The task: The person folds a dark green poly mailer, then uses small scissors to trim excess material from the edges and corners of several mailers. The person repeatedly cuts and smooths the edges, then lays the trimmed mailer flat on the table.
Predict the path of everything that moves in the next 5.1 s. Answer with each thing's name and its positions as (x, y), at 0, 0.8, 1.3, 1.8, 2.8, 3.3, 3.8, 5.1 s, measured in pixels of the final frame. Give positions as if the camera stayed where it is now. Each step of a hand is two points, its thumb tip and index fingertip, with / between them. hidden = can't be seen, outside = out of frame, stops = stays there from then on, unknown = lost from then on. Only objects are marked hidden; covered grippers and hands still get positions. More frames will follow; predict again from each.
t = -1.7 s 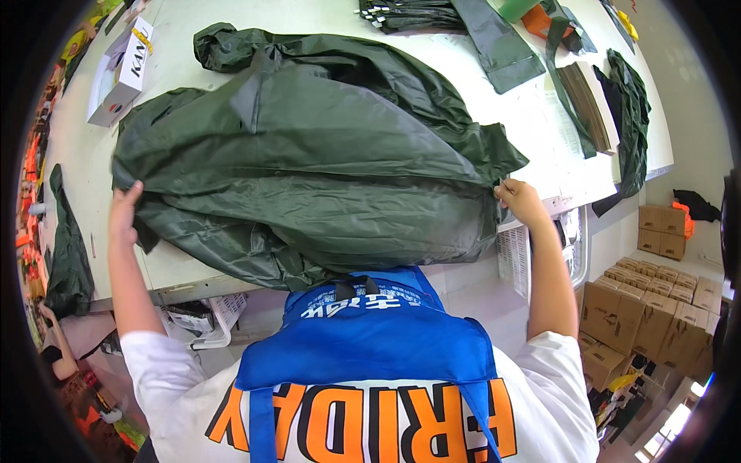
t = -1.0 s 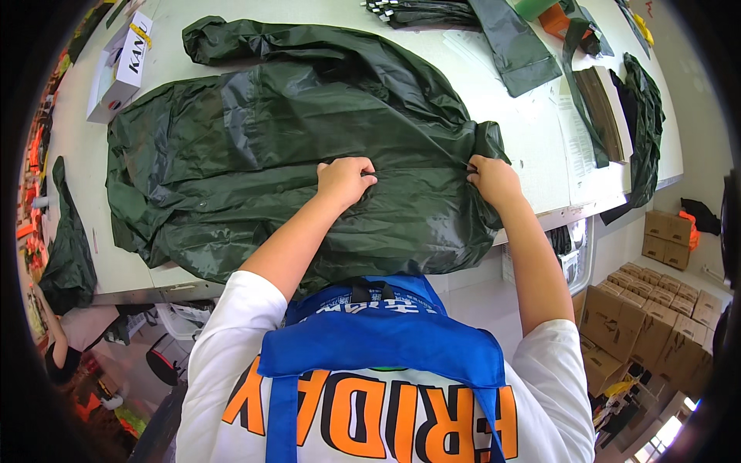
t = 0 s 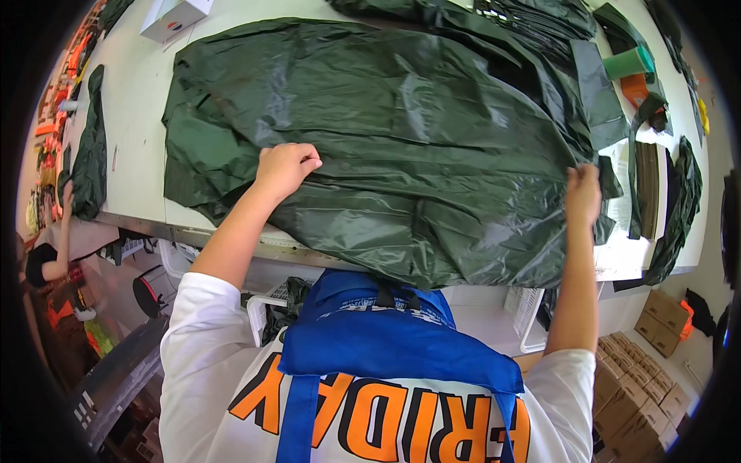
dark green raincoat: (388, 156) (381, 155) (346, 155) (345, 151) (327, 157) (347, 154) (379, 157) (335, 127)
small scissors: hidden hidden hidden (286, 221) hidden hidden hidden (509, 248)
left hand: (323, 165)/(319, 159) (362, 168)/(358, 162) (250, 213)/(248, 206) (266, 172)/(279, 164) (269, 196)/(272, 193) (247, 231)/(243, 218) (236, 237)/(235, 212) (175, 139)/(176, 134)
right hand: (566, 173)/(573, 171) (458, 189)/(468, 184) (469, 181)/(479, 176) (288, 225)/(279, 215) (282, 199)/(285, 189) (419, 163)/(424, 145) (573, 264)/(572, 272) (514, 246)/(501, 235)

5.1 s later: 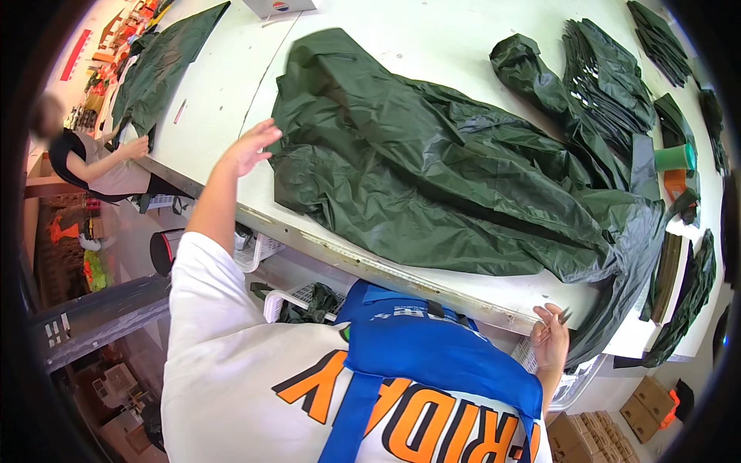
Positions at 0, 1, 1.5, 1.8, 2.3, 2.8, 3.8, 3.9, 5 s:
dark green raincoat: (446, 174) (501, 214) (491, 121) (485, 94) (475, 134) (442, 173) (451, 163) (451, 164) (488, 166)
left hand: (278, 128)/(271, 120) (113, 116)/(119, 98) unknown
right hand: (567, 315)/(558, 304) (677, 357)/(684, 339) unknown

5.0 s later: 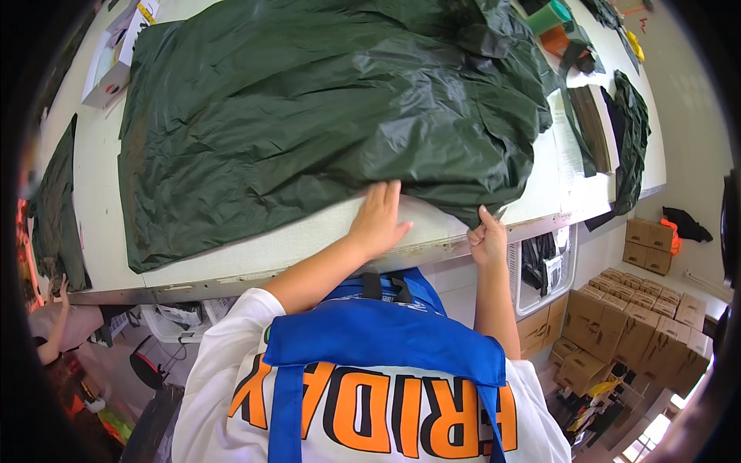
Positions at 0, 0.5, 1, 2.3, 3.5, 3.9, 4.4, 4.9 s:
dark green raincoat: (330, 122) (340, 111) (325, 116) (315, 122) (318, 135) (323, 138) (308, 123) (308, 123)
small scissors: (498, 214) (570, 185) hidden hidden hidden (424, 193) hidden hidden
left hand: (407, 225)/(398, 180) (474, 295)/(457, 276) (448, 332)/(426, 317) (327, 204)/(305, 189) (219, 201)/(226, 192) (208, 198)/(210, 178) (219, 199)/(219, 195) (274, 217)/(262, 188)
right hand: (486, 207)/(489, 220) (558, 189)/(554, 173) (518, 169)/(498, 165) (437, 207)/(434, 170) (430, 189)/(434, 161) (423, 190)/(422, 166) stops

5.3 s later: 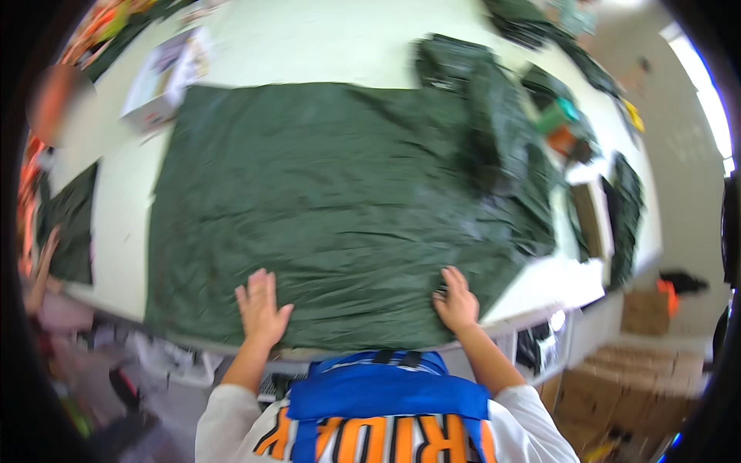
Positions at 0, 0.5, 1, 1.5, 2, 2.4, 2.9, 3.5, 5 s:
white cardboard shoebox: (168, 79) (168, 79) (168, 79) (168, 79) (169, 82) (172, 92) (169, 96) hidden hidden
light purple cloth: (166, 57) (166, 57) (166, 57) (166, 57) (166, 57) (166, 57) (187, 61) (119, 64) (342, 320)
right hand: (440, 294)/(447, 271) (533, 279)/(547, 273) (425, 282)/(436, 257) (378, 270)/(385, 237) (361, 260)/(365, 233) (364, 269)/(372, 243) (363, 270)/(367, 240) (350, 246)/(362, 210) (343, 330)/(324, 322)

